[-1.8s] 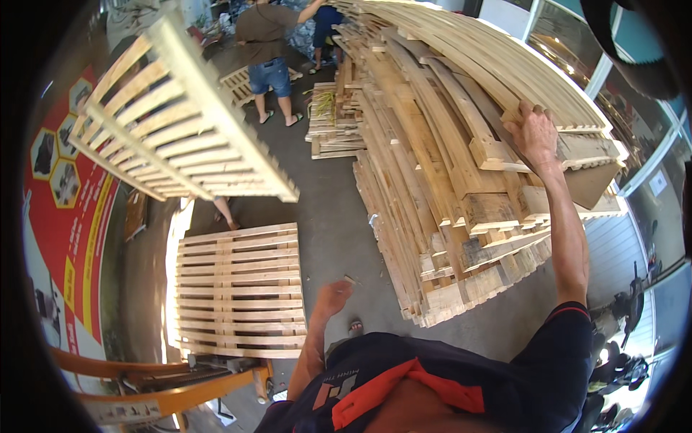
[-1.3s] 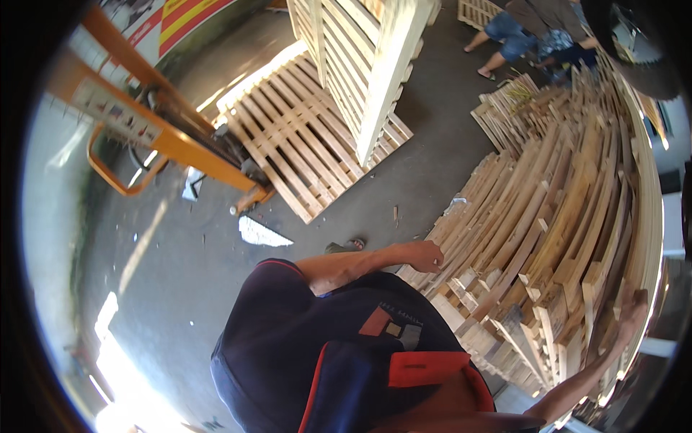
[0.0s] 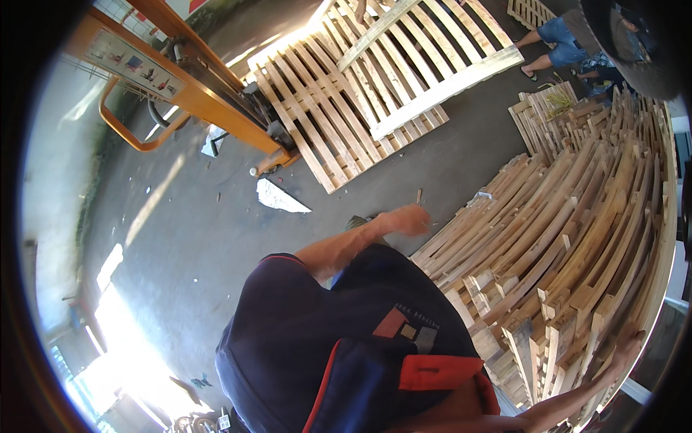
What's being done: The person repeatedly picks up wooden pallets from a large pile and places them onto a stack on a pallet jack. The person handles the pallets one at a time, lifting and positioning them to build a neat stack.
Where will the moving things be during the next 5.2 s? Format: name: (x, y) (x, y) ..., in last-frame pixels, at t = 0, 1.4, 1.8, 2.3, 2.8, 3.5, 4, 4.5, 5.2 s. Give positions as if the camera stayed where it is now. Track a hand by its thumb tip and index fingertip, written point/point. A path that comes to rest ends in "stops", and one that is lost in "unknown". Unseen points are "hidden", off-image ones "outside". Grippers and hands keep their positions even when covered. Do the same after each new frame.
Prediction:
pale slatted wooden pallet: (665, 233) (665, 233) (665, 233) (665, 233) (665, 233) (653, 325) (656, 307) (670, 266) (687, 228)
left hand: (425, 230)/(423, 226) (343, 219)/(340, 223) (344, 217)/(341, 222) (347, 210)/(345, 213) (471, 205)/(467, 204) (644, 321)/(634, 297) (639, 330)/(634, 321) (671, 307)/(671, 302) unknown
right hand: (635, 326)/(635, 336) (636, 329)/(638, 338) (633, 332)/(636, 340) (628, 333)/(629, 340) (633, 377)/(634, 382) (603, 403)/(600, 404) (613, 399)/(606, 399) (624, 383)/(630, 379) unknown

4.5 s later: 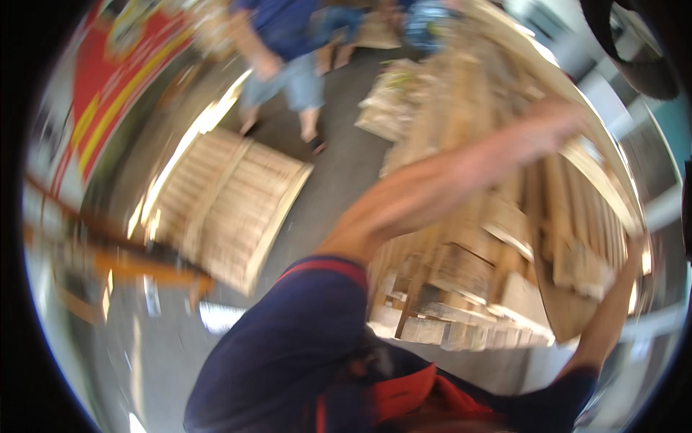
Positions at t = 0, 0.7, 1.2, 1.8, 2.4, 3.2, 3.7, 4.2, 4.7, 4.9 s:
pale slatted wooden pallet: (562, 97) (543, 49) (461, 3) (346, 61) (272, 97) (226, 159) (223, 180) (210, 203) (223, 221) (217, 218)
left hand: (581, 119)/(577, 116) (555, 47)/(560, 64) (305, 0)/(349, 23) (118, 148)/(137, 138) (135, 200)/(148, 194) (169, 247)/(177, 251) (199, 269)/(206, 271) (206, 276)/(213, 280) (223, 283)/(229, 285) (227, 284)/(232, 288)
right hand: (632, 224)/(635, 215) (656, 186)/(652, 180) (656, 123)/(650, 115) (531, 88)/(518, 82) (318, 127)/(328, 120) (277, 179)/(275, 184) (274, 185)/(271, 190) (261, 203)/(270, 209) (271, 212)/(277, 217) (282, 221)/(287, 221)

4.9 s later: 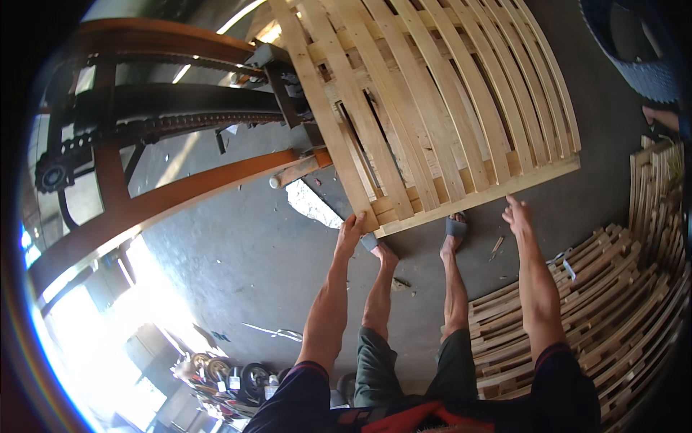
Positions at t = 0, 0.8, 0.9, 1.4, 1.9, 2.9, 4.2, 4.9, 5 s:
pale slatted wooden pallet: (422, 92) (433, 69) stops
left hand: (363, 214)/(366, 218) (358, 269)/(355, 264) (361, 254)/(361, 248) (415, 254)/(414, 240) (507, 395)/(507, 384) unknown
right hand: (508, 196)/(510, 200) (512, 315)/(517, 302) (538, 354)/(548, 340) unknown

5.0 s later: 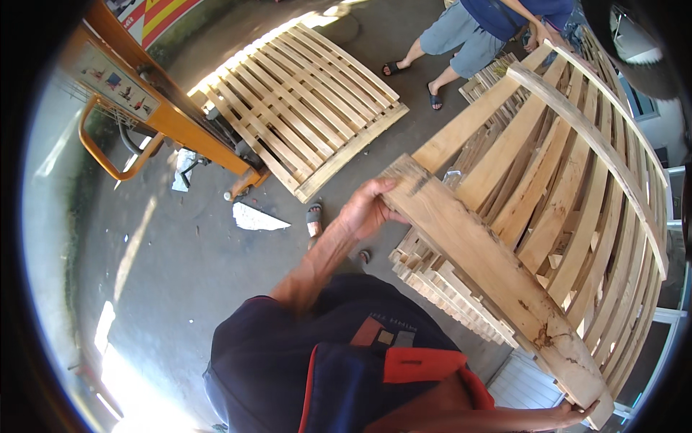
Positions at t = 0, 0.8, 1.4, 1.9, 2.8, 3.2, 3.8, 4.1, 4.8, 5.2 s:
wooden pallet with wide knotted crossboard: (568, 198) (558, 196) (502, 120) (420, 72) (340, 95) (326, 112) (316, 105) stops
left hand: (391, 181)/(409, 179) (361, 201)/(373, 186) (321, 207)/(323, 185) (325, 197)/(325, 181) (318, 207)/(321, 209) (311, 209)/(314, 211) (332, 224)/(322, 227) (362, 236)/(354, 240) (320, 176)/(320, 184) (401, 198)/(399, 200)
right hand: (600, 393)/(600, 388) (606, 349)/(604, 340) (572, 267)/(570, 257) (532, 175)/(526, 171) (459, 118)/(452, 121) (430, 122)/(424, 125) (436, 149)/(441, 148) (447, 183)/(448, 177) (555, 234)/(569, 230) (601, 323)/(610, 325)

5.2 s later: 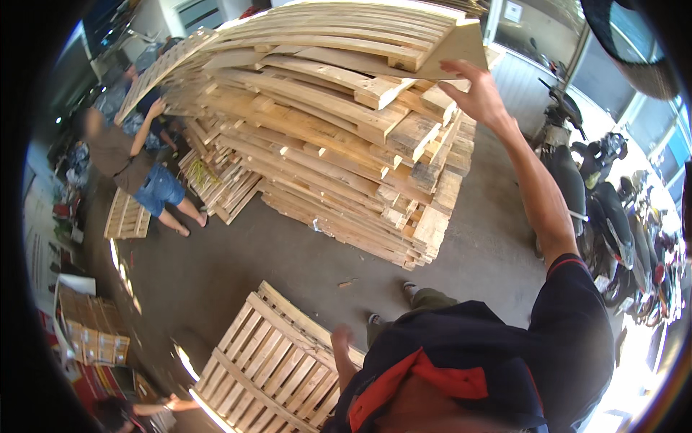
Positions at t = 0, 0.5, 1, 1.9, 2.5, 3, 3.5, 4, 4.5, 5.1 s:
wooden pallet with thin slats: (346, 30) (330, 25) (293, 27) (285, 197) (299, 134) (256, 312) (262, 397) (248, 376) (223, 355) (244, 366)
left hand: (346, 326)/(349, 326) (368, 232)/(362, 222) (341, 283)/(341, 284) (292, 215)/(282, 193) (280, 213)/(280, 204) outside/(233, 410) outside outside outside (379, 397)/(377, 392)
right hand: (446, 83)/(446, 63) (381, 58)/(379, 44) (339, 47)/(341, 48) (509, 21)/(511, 8) (474, 50)/(461, 50) (469, 79)/(448, 77) (440, 139)/(418, 124) (302, 243)/(294, 228) (272, 273)/(273, 271) (291, 282)/(297, 283)

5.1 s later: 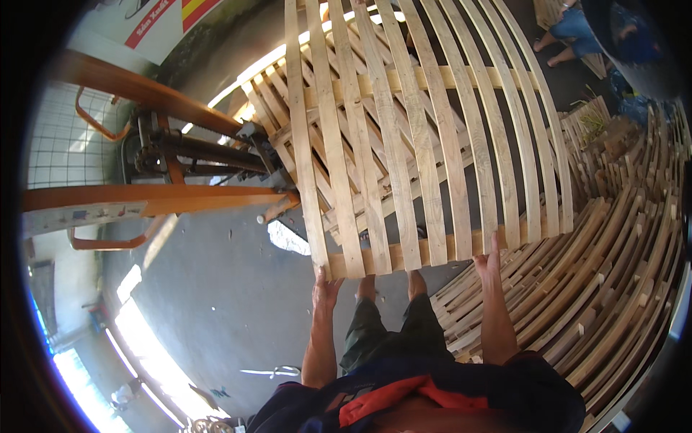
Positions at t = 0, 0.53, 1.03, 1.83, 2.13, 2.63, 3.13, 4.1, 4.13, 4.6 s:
wooden pallet with thin slats: (422, 124) (376, 133) (368, 131) (365, 135) (366, 140) (362, 132) (366, 130) (359, 147) (360, 145) (372, 118)
left hand: (321, 269)/(327, 264) (326, 257)/(334, 255) (338, 249)/(336, 248) (334, 252)/(338, 252) (332, 245)/(332, 249) (363, 264)/(353, 257) (338, 234)/(348, 237) (346, 230)/(356, 232) (346, 230)/(357, 233) (329, 225)/(332, 223)
right hand: (496, 234)/(489, 232) (453, 189)/(448, 196) (441, 177)/(442, 188) (441, 176)/(439, 185) (431, 175)/(432, 183) (436, 221)/(444, 222) (413, 195)/(411, 202) (411, 194)/(411, 201) (410, 196)/(411, 202) (435, 274)/(435, 275)

